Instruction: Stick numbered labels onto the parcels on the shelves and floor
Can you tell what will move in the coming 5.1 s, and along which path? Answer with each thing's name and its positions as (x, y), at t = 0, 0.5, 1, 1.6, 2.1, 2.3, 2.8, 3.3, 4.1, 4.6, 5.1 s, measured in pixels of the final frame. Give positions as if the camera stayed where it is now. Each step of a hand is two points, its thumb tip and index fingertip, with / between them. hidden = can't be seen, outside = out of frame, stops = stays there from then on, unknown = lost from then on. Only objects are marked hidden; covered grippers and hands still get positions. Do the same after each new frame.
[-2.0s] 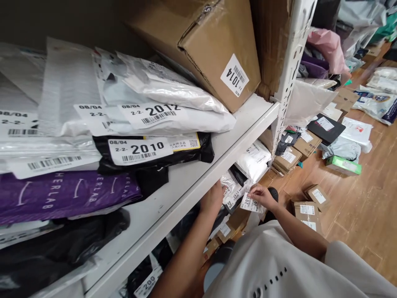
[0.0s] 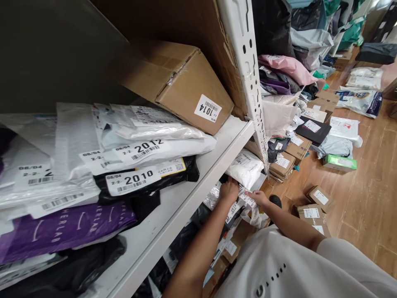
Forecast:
strip of numbered labels: (248, 201) (261, 194) (254, 195) (252, 196) (255, 196) (256, 196) (259, 193) (253, 191) (240, 217) outside outside
left hand: (237, 185)/(235, 181) (244, 176)/(244, 175) (245, 180)/(246, 178) (243, 182)/(244, 179) (242, 184)/(241, 181) (243, 184)/(241, 182) (252, 186)/(250, 182) (250, 186)/(251, 190) (234, 221)/(237, 229) outside outside
right hand: (245, 195)/(253, 199) (261, 189)/(261, 190) (248, 183)/(251, 186) (245, 182)/(250, 186) (246, 186)/(254, 190) (249, 191)/(257, 194) (261, 183)/(261, 192) (252, 183)/(254, 181) (241, 173)/(246, 169) (246, 201)/(253, 181) outside

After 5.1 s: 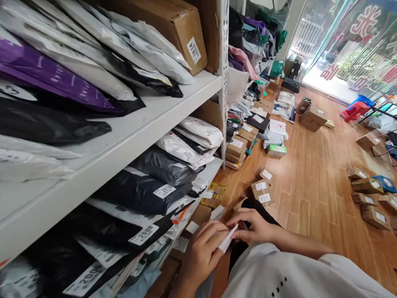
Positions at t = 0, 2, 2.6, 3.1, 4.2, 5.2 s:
strip of numbered labels: (227, 238) (276, 198) (276, 191) (277, 189) (279, 196) (276, 208)
white 2001 sticker: hidden (275, 194) (273, 187) (275, 184) (272, 177) hidden
white 2003 sticker: hidden (277, 197) (275, 190) (277, 187) (278, 192) (273, 205)
white 2004 sticker: hidden hidden (276, 193) (278, 189) (279, 195) (276, 208)
white 2001 sticker: hidden hidden hidden hidden (280, 198) (278, 211)
left hand: (217, 237)/(233, 233) (278, 200)/(275, 198) (274, 187)/(273, 189) (275, 185)/(274, 185) (278, 191)/(278, 193) (275, 205)/(274, 206)
right hand: (230, 242)/(224, 227) (276, 190)/(277, 193) (274, 186)/(273, 187) (275, 181)/(274, 183) (271, 177)/(273, 177) (275, 204)/(274, 203)

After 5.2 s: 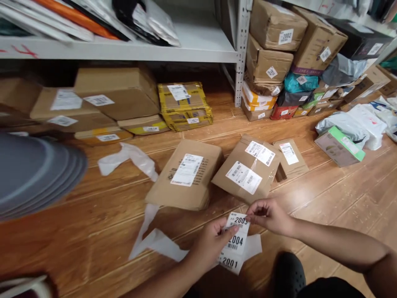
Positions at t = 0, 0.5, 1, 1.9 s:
strip of numbered labels: (234, 243) (206, 255) (201, 253) (192, 247)
white 2003 sticker: (239, 220) (215, 226) (242, 203) hidden
white 2004 sticker: (235, 241) (210, 240) (206, 234) (197, 222)
white 2001 sticker: (230, 262) (205, 257) (201, 251) (193, 239)
left hand: (243, 226)/(241, 227) (216, 234)/(212, 242) unknown
right hand: (242, 225)/(245, 220) (218, 221)/(224, 224) (240, 201)/(245, 205) (195, 221)/(201, 219)

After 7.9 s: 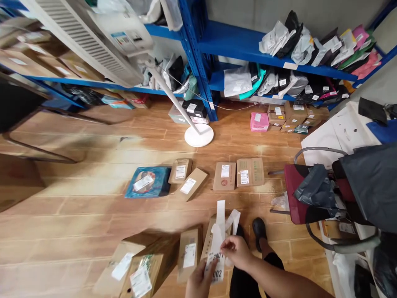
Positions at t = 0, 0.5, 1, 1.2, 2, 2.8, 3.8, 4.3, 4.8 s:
strip of numbered labels: (216, 261) (240, 229) (233, 210) (234, 213) (225, 212) (224, 212) (226, 211) stops
white 2001 sticker: (216, 256) (239, 215) (255, 188) (255, 188) hidden (253, 187) (258, 185) stops
right hand: (215, 252)/(221, 251) (242, 209)/(243, 211) (254, 186)/(256, 188) (253, 186)/(254, 188) (221, 205)/(223, 203) (252, 187)/(253, 187) (257, 185)/(257, 185) stops

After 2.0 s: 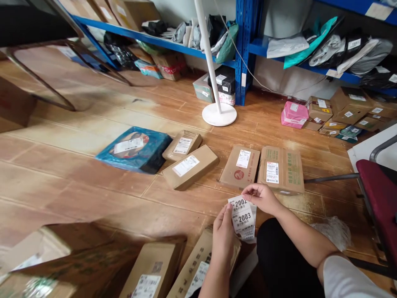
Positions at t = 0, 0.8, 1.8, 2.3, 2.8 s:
left hand: (235, 202)/(238, 203) (239, 206)/(238, 206) (244, 206)/(241, 208) (243, 204)/(242, 206) (246, 203)/(245, 206)
right hand: (239, 197)/(240, 196) (285, 190)/(284, 191) (289, 191)/(288, 192) (290, 192)/(289, 193) (290, 195)/(287, 193)

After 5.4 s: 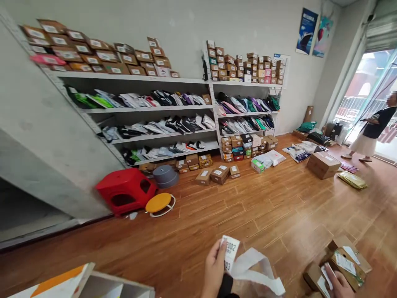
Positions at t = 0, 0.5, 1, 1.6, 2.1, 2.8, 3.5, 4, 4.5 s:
strip of numbered labels: (230, 255) (186, 178) (167, 144) (167, 133) (170, 134) (182, 146) (181, 153) (179, 156) (180, 156)
white 2001 sticker: hidden (211, 197) (206, 158) hidden hidden (182, 145) hidden hidden hidden

